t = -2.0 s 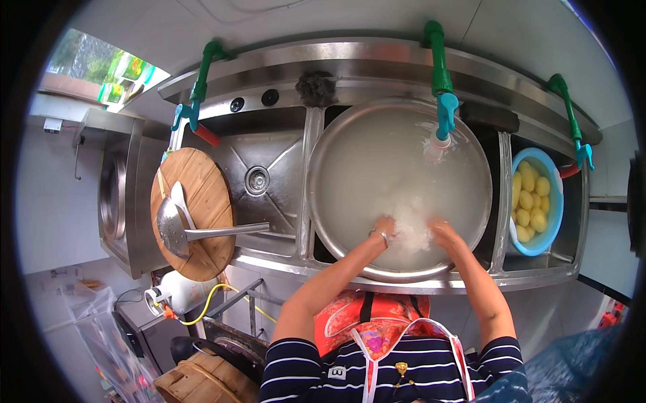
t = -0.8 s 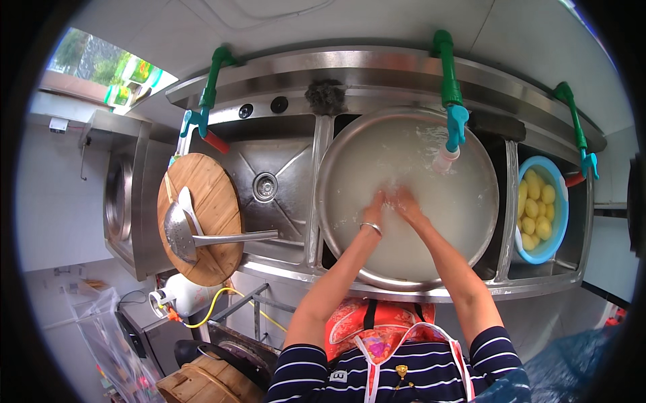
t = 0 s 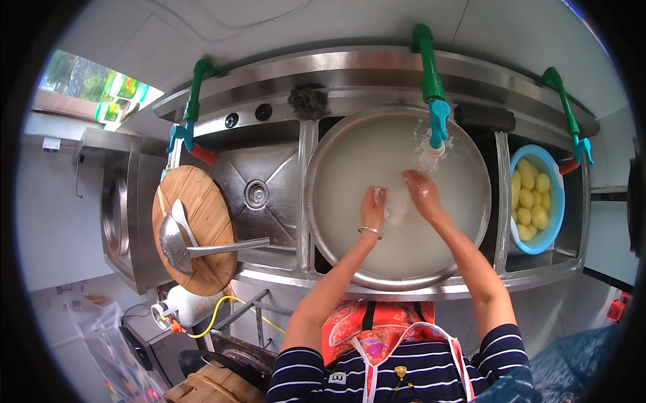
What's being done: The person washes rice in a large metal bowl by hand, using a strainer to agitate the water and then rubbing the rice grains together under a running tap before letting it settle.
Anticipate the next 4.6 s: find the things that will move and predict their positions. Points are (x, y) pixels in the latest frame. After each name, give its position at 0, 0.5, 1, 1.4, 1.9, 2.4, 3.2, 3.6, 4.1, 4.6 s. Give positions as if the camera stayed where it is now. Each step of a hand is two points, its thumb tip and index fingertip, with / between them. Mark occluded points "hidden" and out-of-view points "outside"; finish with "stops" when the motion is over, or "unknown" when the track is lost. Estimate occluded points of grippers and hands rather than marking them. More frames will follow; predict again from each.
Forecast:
left hand: (384, 195)/(384, 192) (352, 206)/(341, 192) (372, 219)/(352, 214) (383, 224)/(372, 226) (390, 216)/(378, 224) (382, 211)/(379, 200) (369, 208)/(349, 194) (375, 208)/(362, 201) (374, 204)/(369, 195) (369, 205)/(364, 194)
right hand: (410, 183)/(406, 177) (433, 182)/(438, 173) (439, 195)/(441, 192) (432, 209)/(431, 208) (422, 218)/(419, 219) (405, 221)/(403, 218) (415, 163)/(419, 155) (412, 175)/(415, 169) (405, 201)/(406, 196) (390, 209)/(388, 200)

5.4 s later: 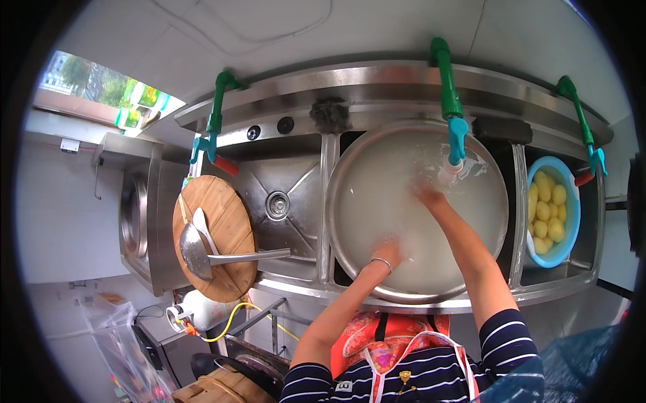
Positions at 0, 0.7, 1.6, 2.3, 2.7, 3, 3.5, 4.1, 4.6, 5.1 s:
left hand: (403, 255)/(395, 238) (389, 256)/(387, 242) (364, 236)/(364, 233) (353, 236)/(355, 222) (369, 229)/(369, 221) (374, 222)/(365, 215) (384, 246)/(369, 236) (394, 242)/(385, 248) (394, 248)/(388, 250) (401, 239)/(389, 236)
right hand: (409, 187)/(406, 176) (433, 222)/(430, 212) (369, 199)/(367, 184) (381, 218)/(380, 210) (388, 217)/(386, 210) (404, 220)/(403, 215) (446, 230)/(448, 227) (441, 236)/(436, 237) (435, 241)/(428, 242) (428, 235)/(427, 230)

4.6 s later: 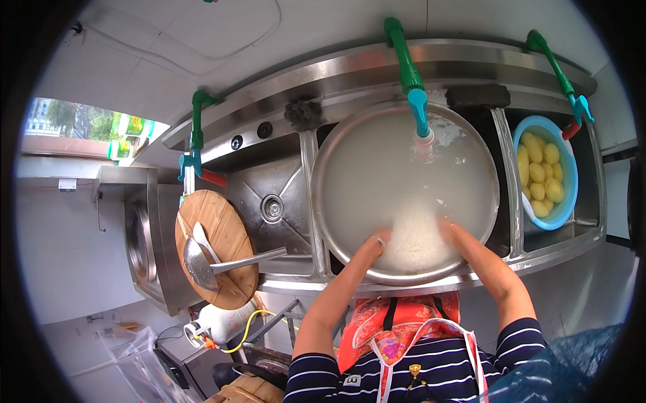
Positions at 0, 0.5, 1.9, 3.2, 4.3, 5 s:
left hand: (392, 233)/(387, 235) (395, 222)/(384, 221) (402, 223)/(412, 229) (368, 200)/(366, 197) (393, 258)/(387, 242) (385, 245)/(383, 244)
right hand: (433, 220)/(427, 222) (424, 215)/(423, 210) (408, 227)/(408, 233) (416, 239)/(413, 227) (425, 254)/(433, 247) (405, 249)/(405, 248)

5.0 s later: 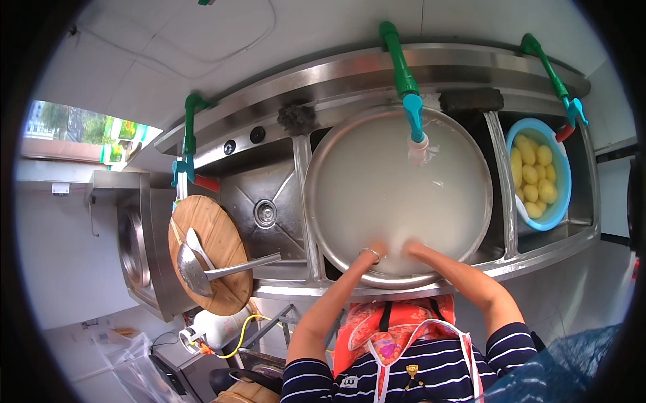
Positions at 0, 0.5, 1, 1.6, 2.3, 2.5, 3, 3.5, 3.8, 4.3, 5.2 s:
left hand: (379, 248)/(377, 247) (374, 211)/(370, 203) (354, 204)/(342, 191) (361, 226)/(361, 222) (390, 209)/(385, 214) (389, 206)/(386, 206) (363, 181)/(364, 173) (357, 189)/(347, 183) (351, 202)/(347, 200) (369, 209)/(367, 203) (370, 206)/(364, 198)
right hand: (399, 252)/(399, 251) (396, 211)/(394, 207) (432, 180)/(431, 164) (445, 202)/(447, 202) (408, 213)/(408, 215) (401, 203)/(402, 202) (417, 159)/(416, 151) (435, 174)/(437, 169) (429, 187)/(429, 184) (411, 201)/(410, 197) (434, 183)/(435, 180)

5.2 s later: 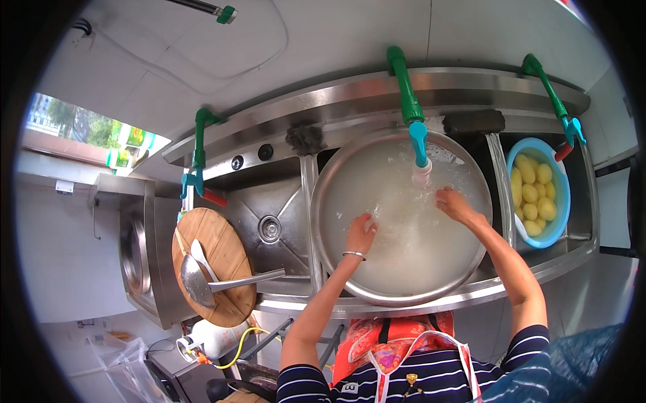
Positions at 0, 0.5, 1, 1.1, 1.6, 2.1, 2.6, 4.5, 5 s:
left hand: (374, 225)/(368, 217) (378, 254)/(366, 249) (393, 251)/(386, 255) (393, 246)/(389, 255) (394, 241)/(389, 240) (393, 239)/(392, 220) (395, 233)/(398, 213) (305, 205)/(293, 214) (303, 205)/(291, 214)
right hand: (437, 204)/(438, 201) (450, 226)/(451, 225) (435, 240)/(431, 241) (430, 242)/(426, 243) (411, 245)/(409, 238) (426, 235)/(422, 219) (424, 228)/(419, 214) (473, 205)/(477, 205) (472, 206)/(476, 206)

